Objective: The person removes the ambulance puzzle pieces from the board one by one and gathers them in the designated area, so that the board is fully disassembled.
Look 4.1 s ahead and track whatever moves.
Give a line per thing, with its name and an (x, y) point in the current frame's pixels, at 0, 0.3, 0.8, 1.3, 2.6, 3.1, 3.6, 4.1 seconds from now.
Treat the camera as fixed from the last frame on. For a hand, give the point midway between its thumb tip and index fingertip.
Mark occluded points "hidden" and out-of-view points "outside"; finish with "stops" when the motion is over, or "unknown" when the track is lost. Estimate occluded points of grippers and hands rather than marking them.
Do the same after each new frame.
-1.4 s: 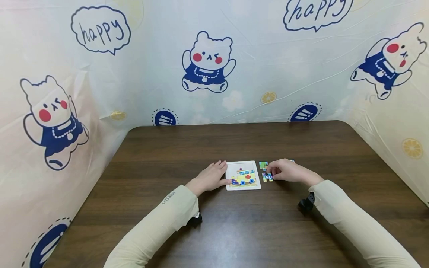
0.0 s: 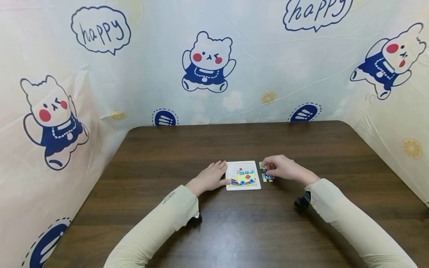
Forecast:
right hand: (258, 171) (252, 170) (244, 170) (237, 174) (235, 175) (235, 173) (236, 171) (237, 169)

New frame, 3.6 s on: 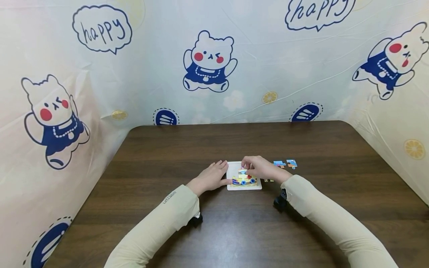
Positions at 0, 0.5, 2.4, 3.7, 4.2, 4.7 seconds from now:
yellow puzzle piece with blue window: (243, 173) (244, 173) (282, 173) (283, 177) stops
right hand: (237, 171) (238, 169) (277, 168) (277, 173) (276, 171) (268, 167)

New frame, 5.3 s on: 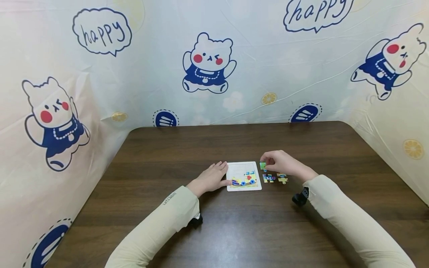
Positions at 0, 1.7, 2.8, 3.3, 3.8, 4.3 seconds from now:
puzzle piece with red cross: (251, 176) (250, 176) (250, 176) (251, 174) (255, 171) (264, 166)
right hand: (257, 166) (243, 177) (244, 175) (246, 174) (250, 170) (258, 167)

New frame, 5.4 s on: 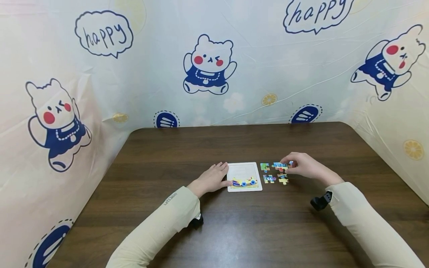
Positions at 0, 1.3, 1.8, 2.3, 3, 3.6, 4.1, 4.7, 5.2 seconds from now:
puzzle piece with red cross: (283, 168) (295, 176) stops
right hand: (277, 168) (291, 177) (291, 178) (291, 177) (283, 170) (271, 171) (261, 172) (242, 177) (232, 182)

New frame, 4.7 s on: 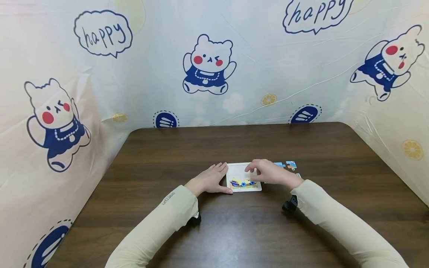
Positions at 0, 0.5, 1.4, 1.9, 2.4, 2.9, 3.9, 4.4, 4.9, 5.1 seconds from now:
yellow corner puzzle piece with blue stripes: (235, 184) (235, 184) (235, 183) (235, 183) (235, 183) (235, 182) (248, 177) (260, 182) (270, 187) (271, 191)
right hand: (241, 177) (232, 182) (229, 184) (230, 184) (229, 182) (228, 180) (241, 175) (255, 179) (265, 185) (267, 187)

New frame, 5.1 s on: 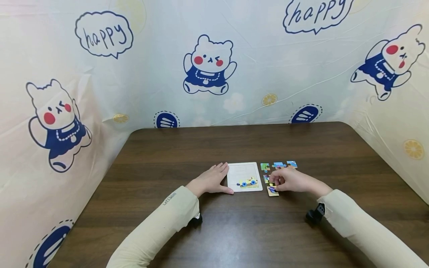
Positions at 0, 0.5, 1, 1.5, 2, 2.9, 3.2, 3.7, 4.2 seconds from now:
right hand: (268, 187) (268, 190) (268, 190) (265, 185) (253, 179) (241, 184) stops

